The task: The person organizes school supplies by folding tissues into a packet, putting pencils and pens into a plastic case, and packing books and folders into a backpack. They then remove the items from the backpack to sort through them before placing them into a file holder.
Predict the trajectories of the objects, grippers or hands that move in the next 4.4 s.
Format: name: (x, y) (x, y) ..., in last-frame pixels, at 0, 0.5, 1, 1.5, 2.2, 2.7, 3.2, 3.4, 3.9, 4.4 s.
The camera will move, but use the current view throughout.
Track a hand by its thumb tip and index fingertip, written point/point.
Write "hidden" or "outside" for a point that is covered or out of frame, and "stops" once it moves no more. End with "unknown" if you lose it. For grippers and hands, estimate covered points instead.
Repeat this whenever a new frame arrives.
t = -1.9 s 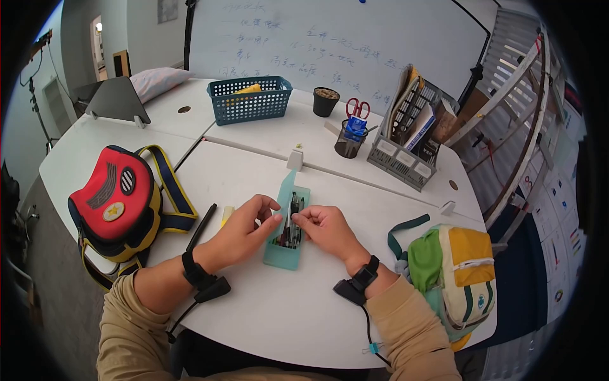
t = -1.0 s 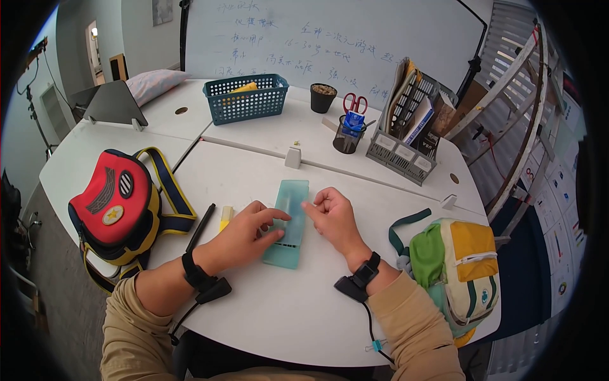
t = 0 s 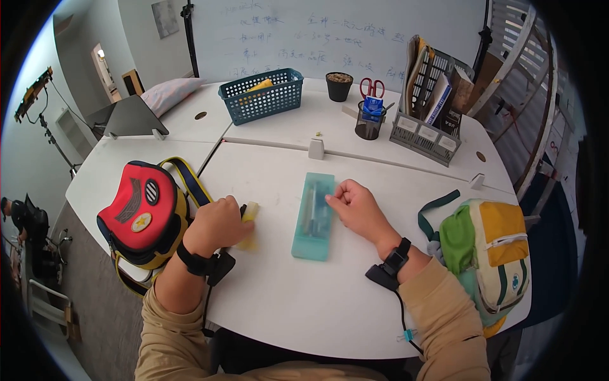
yellow highlighter and black marker: (247, 221) (250, 180) (282, 214) (438, 190) (510, 246) (514, 235) hidden hidden hidden hidden
left hand: (255, 226)/(227, 217) (252, 191)/(244, 186) (290, 212)/(298, 199) (291, 209)/(296, 192) (289, 206)/(292, 192) (289, 206)/(294, 192) (292, 208)/(295, 194) (295, 209)/(295, 194) (297, 210)/(299, 196) (301, 214)/(302, 197)
right hand: (329, 200)/(337, 202) (328, 196)/(336, 200) (290, 229)/(288, 216) (426, 204)/(428, 180) (521, 255)/(515, 235) (514, 241)/(517, 231) (510, 237)/(519, 232) (513, 236)/(515, 229) (518, 243)/(522, 241) (491, 248)/(498, 245)

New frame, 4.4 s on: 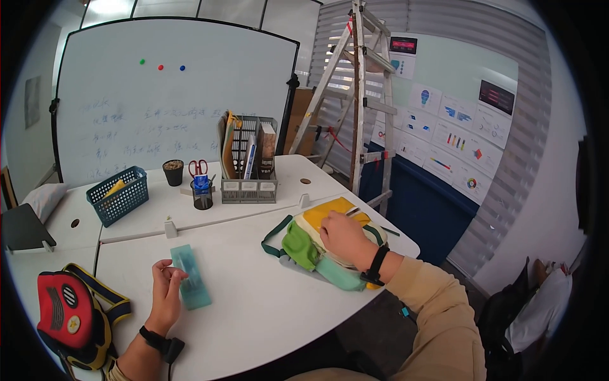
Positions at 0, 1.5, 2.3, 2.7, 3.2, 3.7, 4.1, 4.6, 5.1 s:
left hand: (177, 272)/(173, 263) (184, 277)/(177, 265) (197, 281)/(198, 278) (310, 239)/(304, 238) (321, 232)/(324, 242) (318, 239)/(318, 244) (320, 249)/(320, 258) (327, 264)/(319, 271) (328, 267)/(319, 270)
right hand: (323, 234)/(328, 230) (338, 218)/(342, 218) (340, 220)/(343, 223) (334, 221)/(337, 223) (332, 229)/(337, 233) (357, 207)/(362, 209) (358, 211)/(366, 214) (332, 278)/(341, 278) (334, 276)/(340, 276)

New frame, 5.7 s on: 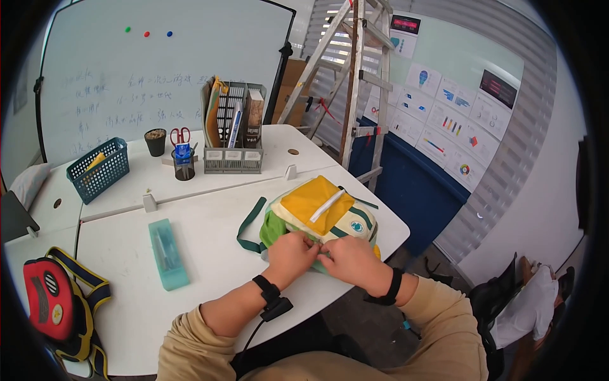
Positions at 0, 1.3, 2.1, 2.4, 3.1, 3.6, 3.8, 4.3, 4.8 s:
green, cream and yellow backpack: (321, 221) (322, 222) (324, 223) (323, 222) (308, 216) (299, 217) (292, 214) (281, 209) (298, 205)
left hand: (316, 248)/(308, 247) (318, 253)/(306, 256) (321, 249)/(314, 261) (313, 233)/(313, 251) (329, 233)/(315, 259) (295, 231)/(287, 239) (266, 219)/(254, 226) (241, 212)/(229, 214) (257, 217)/(241, 216)
right hand: (322, 257)/(329, 256) (321, 255)/(330, 259) (326, 256)/(328, 258) (329, 257)/(335, 260) (343, 255)/(348, 257) (356, 236)/(360, 241) (344, 231)/(351, 234) (329, 216)/(334, 219) (349, 195)/(354, 195)

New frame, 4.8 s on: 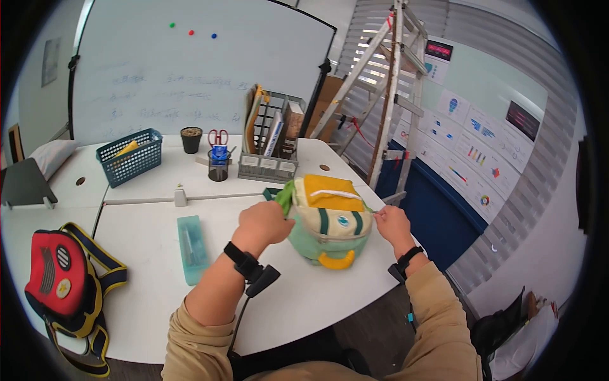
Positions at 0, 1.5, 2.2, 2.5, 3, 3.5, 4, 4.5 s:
translucent teal pencil case: (193, 250) (199, 236) (216, 221) (212, 217) (188, 220) (204, 210) (214, 206) (210, 208)
left hand: (292, 225)/(275, 222) (205, 258)/(181, 235) (206, 244)/(178, 221) (195, 233)/(172, 216) (167, 215)/(160, 208) (213, 242)/(205, 224) (197, 237)/(195, 226) (198, 243)/(197, 232)
right hand: (378, 215)/(381, 216) (216, 230)/(214, 235) (226, 216)/(219, 222) (230, 213)/(223, 219) (219, 226)/(216, 230) (208, 249)/(205, 244) (220, 224)/(214, 223) (217, 216)/(212, 220)

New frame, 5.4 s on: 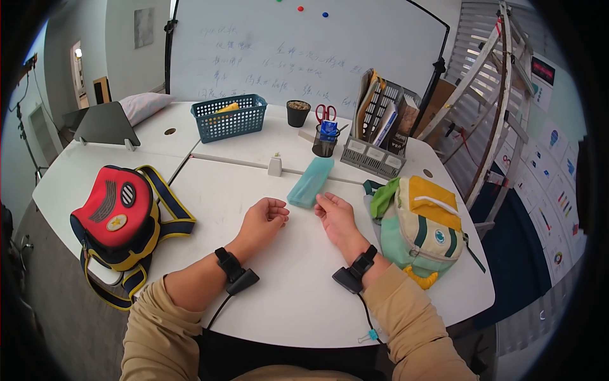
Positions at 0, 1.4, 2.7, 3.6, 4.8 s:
translucent teal pencil case: (310, 183) (292, 205) (296, 202) (297, 213) (298, 215)
left hand: (281, 218)/(283, 207) (289, 218)/(278, 211) (300, 222)/(293, 211) (297, 216)/(297, 219) (299, 219)/(297, 227)
right hand: (318, 196)/(321, 194) (307, 211)/(305, 209) (308, 205)/(300, 208) (303, 212)/(290, 217) (302, 216)/(293, 222)

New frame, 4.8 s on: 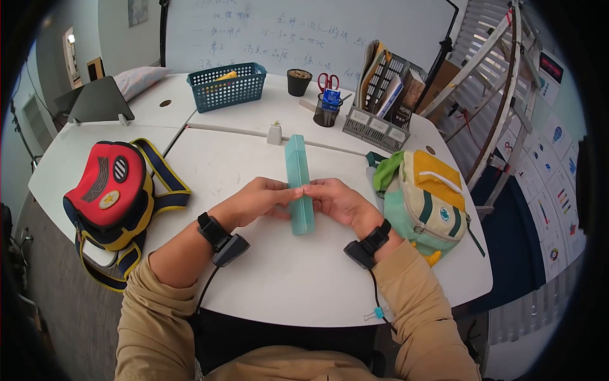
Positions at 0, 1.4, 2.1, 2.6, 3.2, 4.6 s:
translucent teal pencil case: (300, 185) (298, 183) (293, 180) (301, 177) (324, 164) (271, 134)
left hand: (300, 189)/(297, 197) (302, 192)/(289, 203) (293, 174)/(273, 188) (278, 163)/(278, 184) (271, 160)/(274, 181) (263, 152)/(265, 151)
right hand: (304, 185)/(294, 192) (308, 186)/(291, 192) (301, 175)/(305, 189) (315, 167)/(317, 169) (344, 156)/(323, 156) (328, 163)/(312, 167)

